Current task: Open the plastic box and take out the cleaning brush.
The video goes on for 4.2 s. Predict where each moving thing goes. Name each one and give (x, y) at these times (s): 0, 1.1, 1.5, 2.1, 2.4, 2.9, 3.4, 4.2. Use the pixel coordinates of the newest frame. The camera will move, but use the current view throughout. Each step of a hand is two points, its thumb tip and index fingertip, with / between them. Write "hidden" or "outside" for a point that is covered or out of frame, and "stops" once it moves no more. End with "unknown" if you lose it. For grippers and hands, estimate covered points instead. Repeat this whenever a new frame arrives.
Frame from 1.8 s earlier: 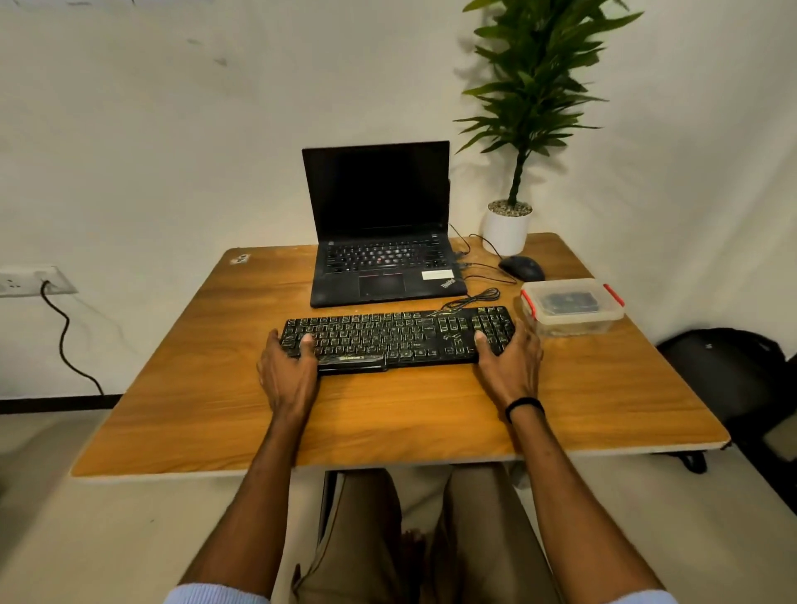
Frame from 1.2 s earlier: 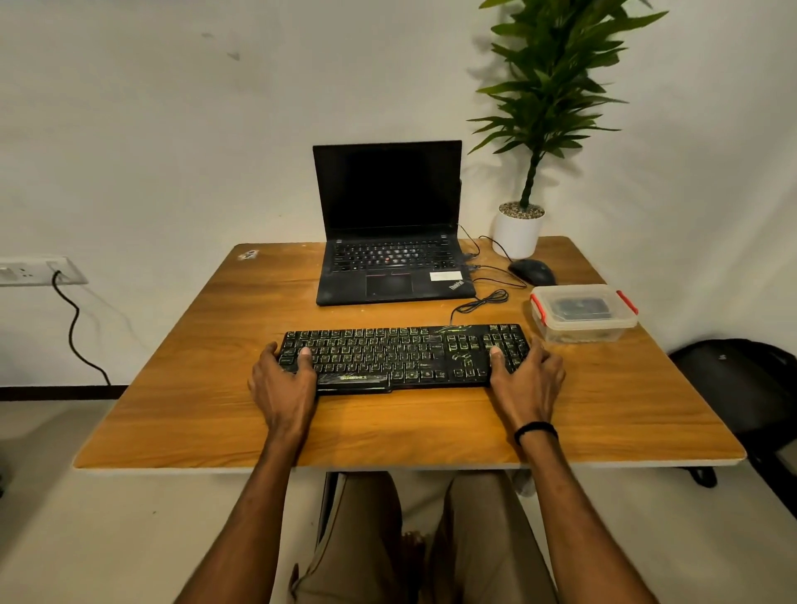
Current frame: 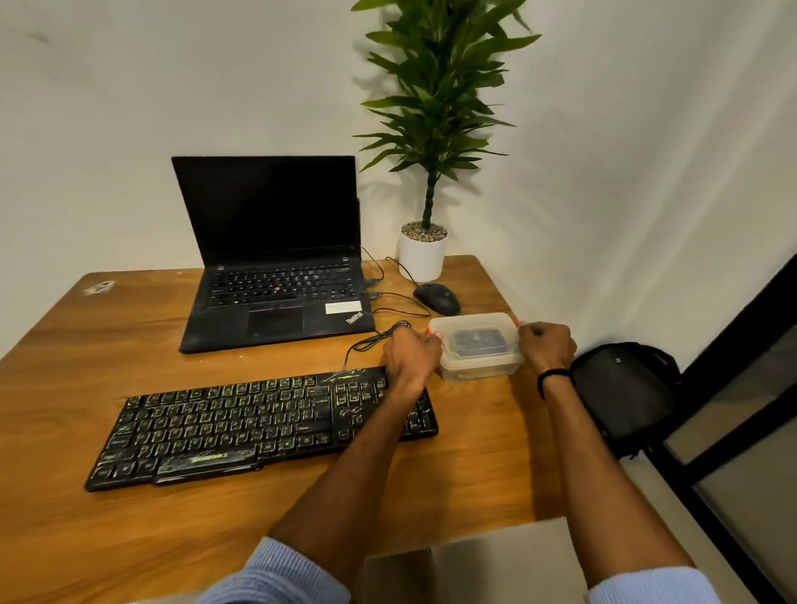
translucent plastic box lid: (476, 338) (494, 367) (501, 418) stops
black cleaning brush: (477, 341) (477, 341) (477, 341) (475, 345) (469, 342) (426, 335) (288, 395) (270, 403)
left hand: (437, 334)/(433, 355) (446, 361)/(445, 359) (481, 427)/(453, 404) (479, 381)/(454, 340) (469, 382)/(455, 345) (396, 332)/(405, 331) (251, 388)/(270, 376) (232, 398)/(251, 384)
right hand: (525, 323)/(521, 337) (580, 337)/(552, 359) (551, 377)/(546, 408) (493, 353)/(493, 343) (476, 361)/(473, 336) (408, 359)/(434, 324) (274, 401)/(276, 387) (246, 402)/(252, 389)

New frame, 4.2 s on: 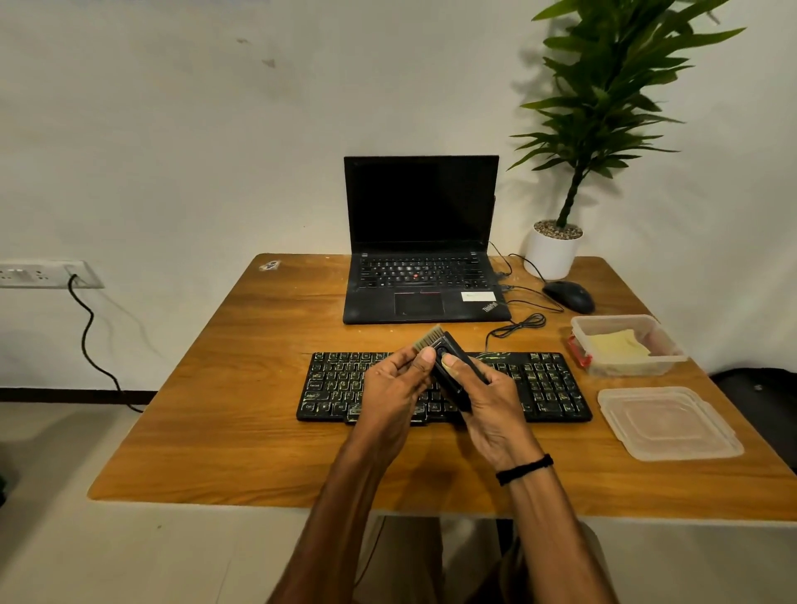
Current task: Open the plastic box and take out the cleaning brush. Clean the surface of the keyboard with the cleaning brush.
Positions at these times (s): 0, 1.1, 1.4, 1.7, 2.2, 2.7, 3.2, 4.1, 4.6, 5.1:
black cleaning brush: (452, 366) (449, 342) (451, 345) (458, 345) (419, 328) (374, 318) (358, 318) (330, 325) stops
left hand: (431, 355)/(434, 349) (435, 362)/(405, 338) (424, 358)/(394, 329) (363, 378)/(314, 325) (365, 427)/(321, 338) (351, 414)/(323, 324) (350, 408)/(318, 318) stops
right hand: (447, 360)/(444, 351) (441, 347)/(448, 335) (439, 349)/(445, 339) (446, 351)/(455, 340) (406, 331)/(427, 315) (369, 334)/(387, 294) (357, 333)/(364, 291) (333, 339)/(335, 299) (338, 337)/(341, 298) (332, 339)/(336, 303)

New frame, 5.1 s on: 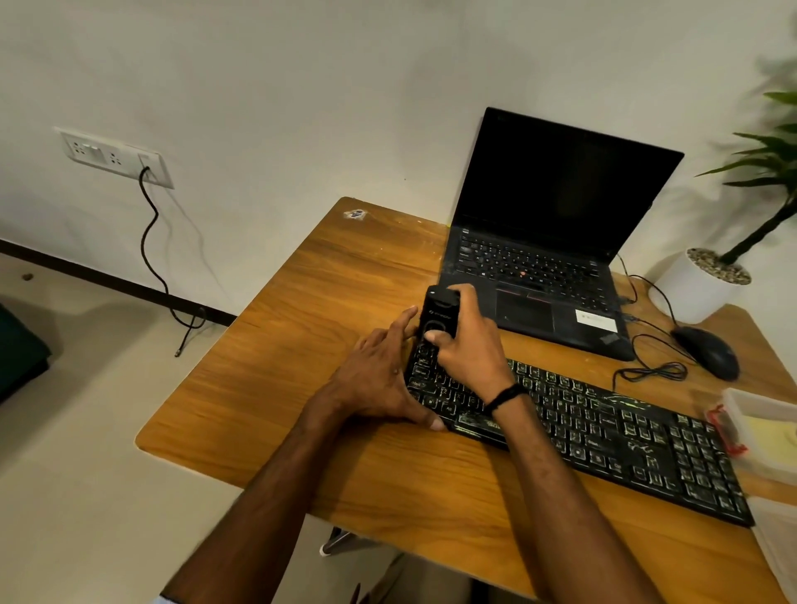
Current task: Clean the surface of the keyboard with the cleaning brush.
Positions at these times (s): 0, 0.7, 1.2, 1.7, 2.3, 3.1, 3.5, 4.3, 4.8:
black cleaning brush: (438, 316) (505, 329) (505, 332) (498, 329) (516, 337) (460, 322) (499, 330) (467, 315) (462, 314)
right hand: (431, 334)/(447, 293) (492, 347)/(518, 303) (496, 353)/(521, 309) (488, 349)/(513, 306) (504, 359)/(531, 313) (448, 346)/(472, 303) (487, 347)/(515, 308) (456, 334)/(475, 294) (447, 330)/(468, 289)

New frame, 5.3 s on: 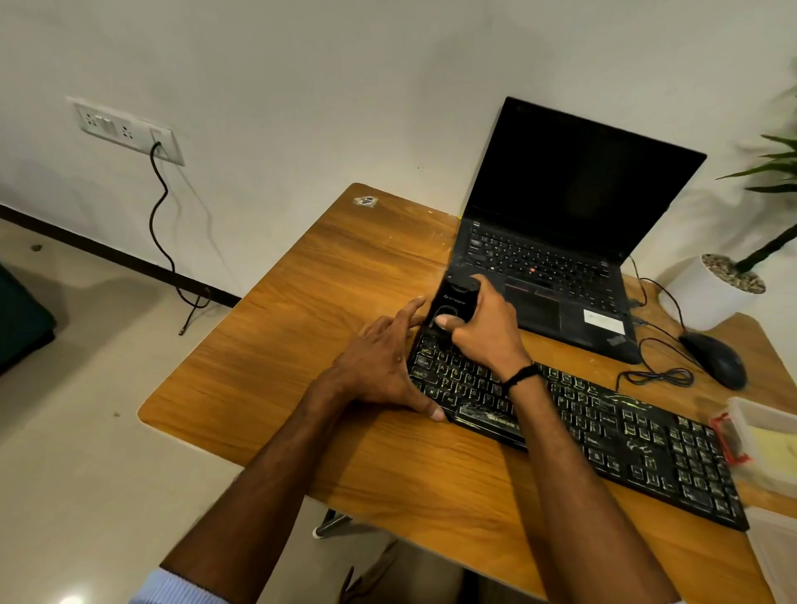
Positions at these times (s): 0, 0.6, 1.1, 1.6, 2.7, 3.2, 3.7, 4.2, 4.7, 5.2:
black cleaning brush: (452, 306) (428, 313) (506, 304) (514, 317) (474, 314) (455, 317) (449, 310) (440, 312) (431, 312) (428, 320)
right hand: (438, 321)/(454, 285) (423, 331)/(426, 292) (492, 318)/(523, 282) (499, 338)/(537, 298) (469, 338)/(495, 292) (450, 340)/(473, 292) (444, 331)/(466, 285) (438, 328)/(452, 284) (433, 329)/(441, 283) (433, 338)/(427, 302)

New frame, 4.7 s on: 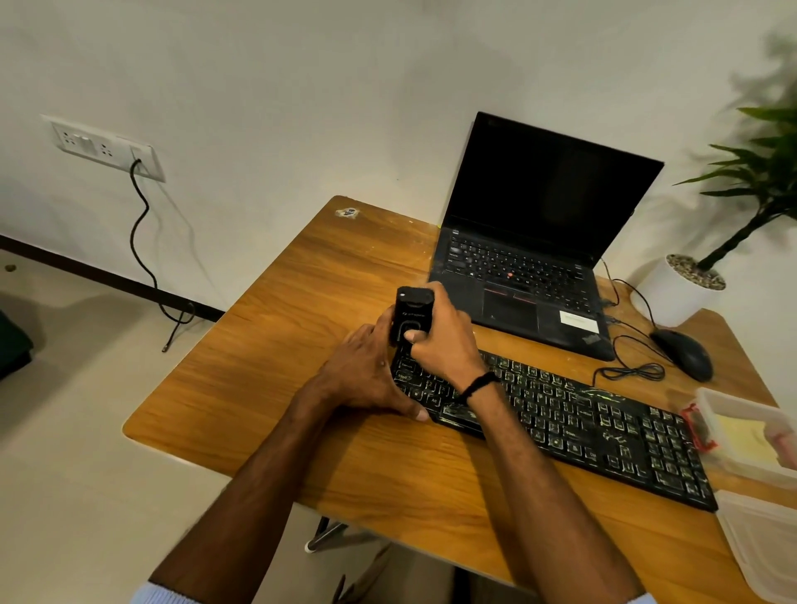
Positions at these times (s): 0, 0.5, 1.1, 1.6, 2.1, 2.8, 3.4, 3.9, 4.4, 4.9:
black cleaning brush: (412, 318) (410, 325) (421, 309) (523, 317) (469, 312) (505, 311) (475, 318) (433, 343) (418, 344) (410, 334)
left hand: (427, 415)/(403, 303) (430, 415)/(400, 301) (429, 415)/(398, 297) (429, 416)/(402, 299) (430, 417)/(403, 301) (434, 421)/(403, 307) (432, 418)/(416, 323) (429, 420)/(409, 313) stops
right hand: (415, 334)/(421, 289) (415, 342)/(408, 308) (419, 330)/(414, 291) (508, 331)/(545, 294) (458, 326)/(488, 286) (492, 322)/(523, 296) (462, 328)/(499, 296) (426, 364)/(441, 326) (415, 364)/(424, 327) (407, 352)/(414, 318)

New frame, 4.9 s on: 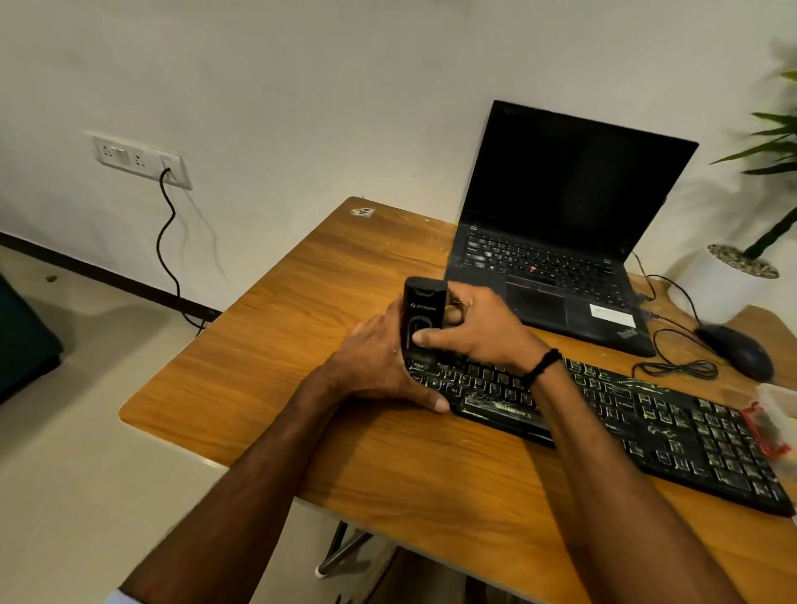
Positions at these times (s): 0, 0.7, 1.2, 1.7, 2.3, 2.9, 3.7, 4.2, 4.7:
black cleaning brush: (423, 315) (431, 290) (438, 291) (430, 290) (463, 308) (451, 315) (446, 304) (434, 302) (437, 300)
left hand: (449, 405)/(421, 296) (447, 404)/(404, 281) (445, 402)/(403, 282) (446, 403)/(402, 284) (441, 412)/(432, 310) (447, 411)/(430, 320) (447, 411)/(426, 319) stops
right hand: (420, 334)/(427, 299) (421, 312)/(431, 281) (427, 316)/(440, 289) (420, 313)/(430, 285) (447, 329)/(463, 304) (449, 336)/(461, 310) (433, 330)/(447, 298) (423, 326)/(433, 294) (429, 324)/(436, 292)

